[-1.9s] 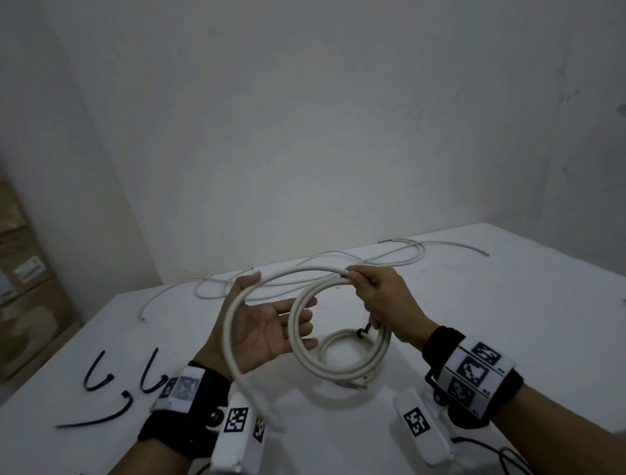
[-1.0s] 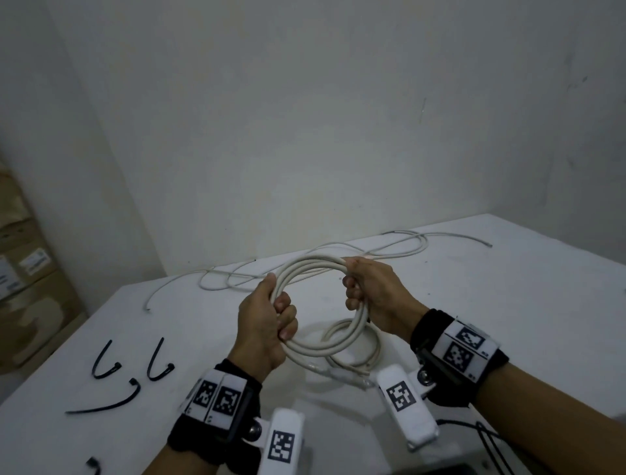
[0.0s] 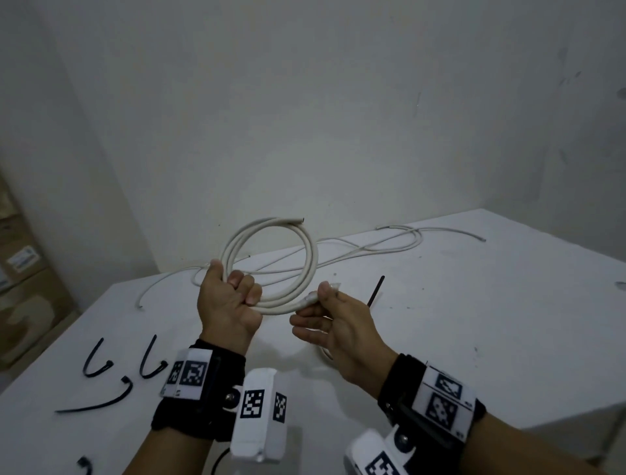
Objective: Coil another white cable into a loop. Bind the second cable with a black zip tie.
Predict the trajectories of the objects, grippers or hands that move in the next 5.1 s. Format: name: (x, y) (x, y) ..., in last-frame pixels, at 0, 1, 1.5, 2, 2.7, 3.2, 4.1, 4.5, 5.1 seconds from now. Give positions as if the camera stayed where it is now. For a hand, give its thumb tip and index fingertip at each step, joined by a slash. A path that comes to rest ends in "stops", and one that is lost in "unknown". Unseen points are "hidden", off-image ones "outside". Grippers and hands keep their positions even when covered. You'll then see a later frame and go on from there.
thick white cable: (271, 265) (291, 293) (283, 292) (225, 339) (0, 455) (89, 405) (328, 340) (326, 339) (332, 337)
black zip tie: (149, 362) (149, 362) (149, 362) (140, 361) (132, 360) (183, 295) (324, 251) (328, 278) (342, 281)
left hand: (218, 260)/(224, 277) (248, 270)/(255, 284) (239, 272)/(245, 285) (200, 277)/(199, 296) outside (61, 341)/(42, 363) (319, 267)/(325, 294) (323, 266)/(338, 267) (331, 272)/(347, 278)
right hand: (321, 280)/(305, 302) (342, 297)/(313, 318) (313, 299)/(306, 307) (227, 299)/(233, 287) (143, 376)/(146, 357) (183, 325)/(189, 325) (341, 314)/(345, 308) (353, 321)/(348, 325) (344, 268)/(343, 257)

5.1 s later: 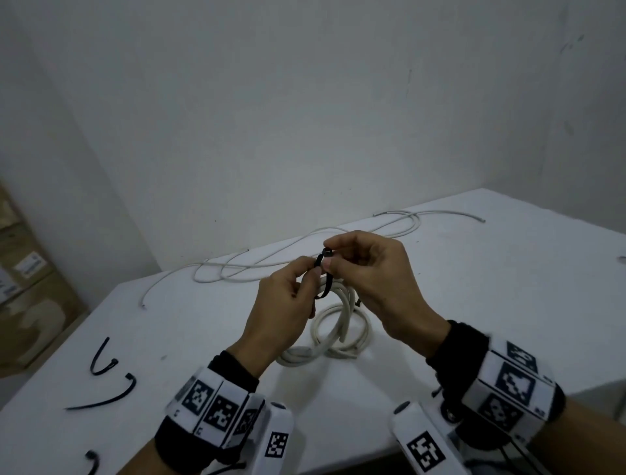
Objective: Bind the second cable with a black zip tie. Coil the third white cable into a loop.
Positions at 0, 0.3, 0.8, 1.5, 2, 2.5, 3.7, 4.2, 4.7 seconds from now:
thick white cable: (317, 328) (317, 329) (327, 326) (331, 349) (340, 358) (355, 332) (424, 307) (429, 302) (429, 302)
black zip tie: (326, 272) (324, 278) (332, 278) (329, 285) (344, 270) (333, 233) (399, 269) stops
thin white cable: (298, 252) (298, 252) (298, 252) (298, 252) (298, 252) (298, 252) (298, 252) (298, 252) (317, 251)
left hand: (316, 264)/(332, 269) (316, 271)/(327, 283) (323, 271)/(336, 281) (323, 250)/(347, 255) (341, 268)/(343, 291) (334, 244)/(327, 264) (423, 322)/(424, 304) (323, 259)/(319, 260) (301, 255)/(300, 252)
right hand: (327, 259)/(325, 248) (323, 264)/(317, 255) (337, 260)/(328, 253) (322, 258)/(333, 268) (334, 219)/(344, 229) (342, 197)/(340, 218) (469, 305)/(467, 289) (381, 245)/(383, 248) (345, 238)/(342, 234)

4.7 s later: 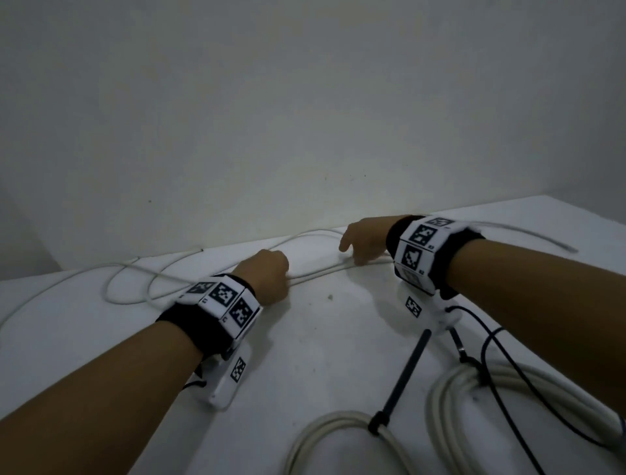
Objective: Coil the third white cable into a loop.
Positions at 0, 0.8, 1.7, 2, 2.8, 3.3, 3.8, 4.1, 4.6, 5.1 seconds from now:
left hand: (282, 275)/(280, 267) outside outside unknown
right hand: (355, 255)/(349, 245) (505, 36)/(511, 52) unknown

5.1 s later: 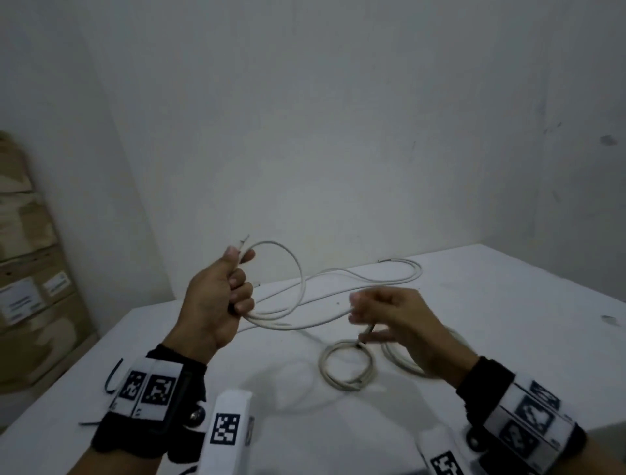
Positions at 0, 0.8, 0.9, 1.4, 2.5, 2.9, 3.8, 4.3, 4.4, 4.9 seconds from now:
thin white cable: (276, 289) (300, 323) (303, 328) (307, 334) (326, 295) (313, 259) (294, 285) (297, 295) (290, 289) (290, 292)
left hand: (232, 244)/(252, 253) (271, 290)/(291, 302) (281, 291)/(299, 306) (293, 287)/(307, 292) (310, 247)/(316, 267) (282, 217)/(303, 234) (246, 257)/(268, 262) (250, 264)/(274, 272) (241, 259)/(264, 266) (238, 265)/(261, 268)
right hand: (352, 298)/(353, 307) (342, 274)/(329, 269) (333, 275)/(319, 274) (329, 279)/(314, 282) (316, 240)/(309, 240) (313, 224)/(320, 197) (339, 263)/(335, 258) (335, 262)/(321, 253) (332, 267)/(319, 257) (332, 263)/(316, 260)

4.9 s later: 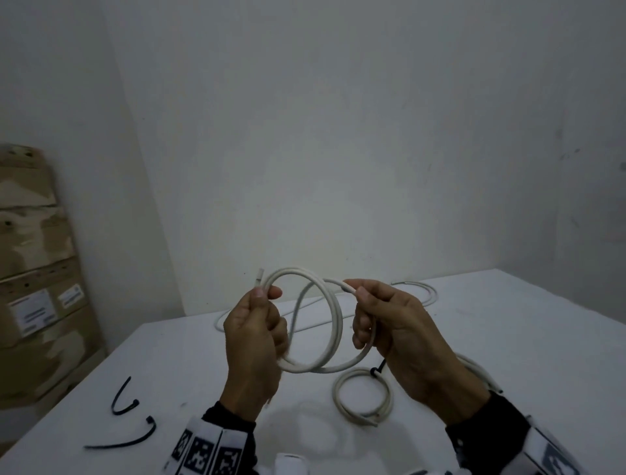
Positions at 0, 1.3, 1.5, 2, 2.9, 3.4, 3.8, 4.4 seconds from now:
thin white cable: (311, 320) (327, 331) (329, 332) (289, 296) (301, 307) (318, 315) (307, 332) (328, 356)
left hand: (258, 288)/(281, 293) (286, 294)/(295, 298) (292, 295)/(310, 303) (250, 279)/(269, 280) (260, 296)/(278, 296) (278, 300)/(297, 303) (267, 306)/(280, 308) (292, 314)/(308, 326)
right hand: (357, 292)/(339, 287) (343, 288)/(336, 289) (344, 290)/(339, 291) (334, 343)/(328, 343) (329, 343)/(326, 344) (333, 346)/(324, 344) (328, 349)/(311, 345) (346, 325)/(342, 321)

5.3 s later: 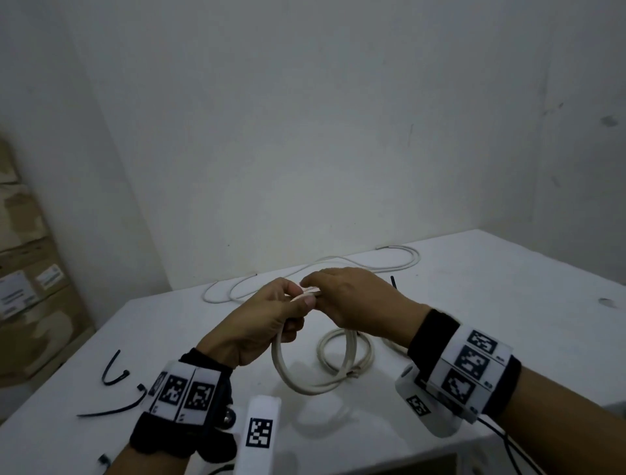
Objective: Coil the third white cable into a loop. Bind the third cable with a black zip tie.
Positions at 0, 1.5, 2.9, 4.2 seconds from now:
thin white cable: (314, 345) (55, 418) (351, 310) (333, 358)
black zip tie: (119, 408) (99, 413) (360, 306) (338, 305)
left hand: (313, 296)/(301, 297) (27, 372)/(52, 366) (335, 269)/(334, 273) (328, 304)/(341, 297)
right hand: (308, 295)/(304, 285) (139, 387)/(127, 388) (367, 314)/(367, 331) (348, 297)/(344, 309)

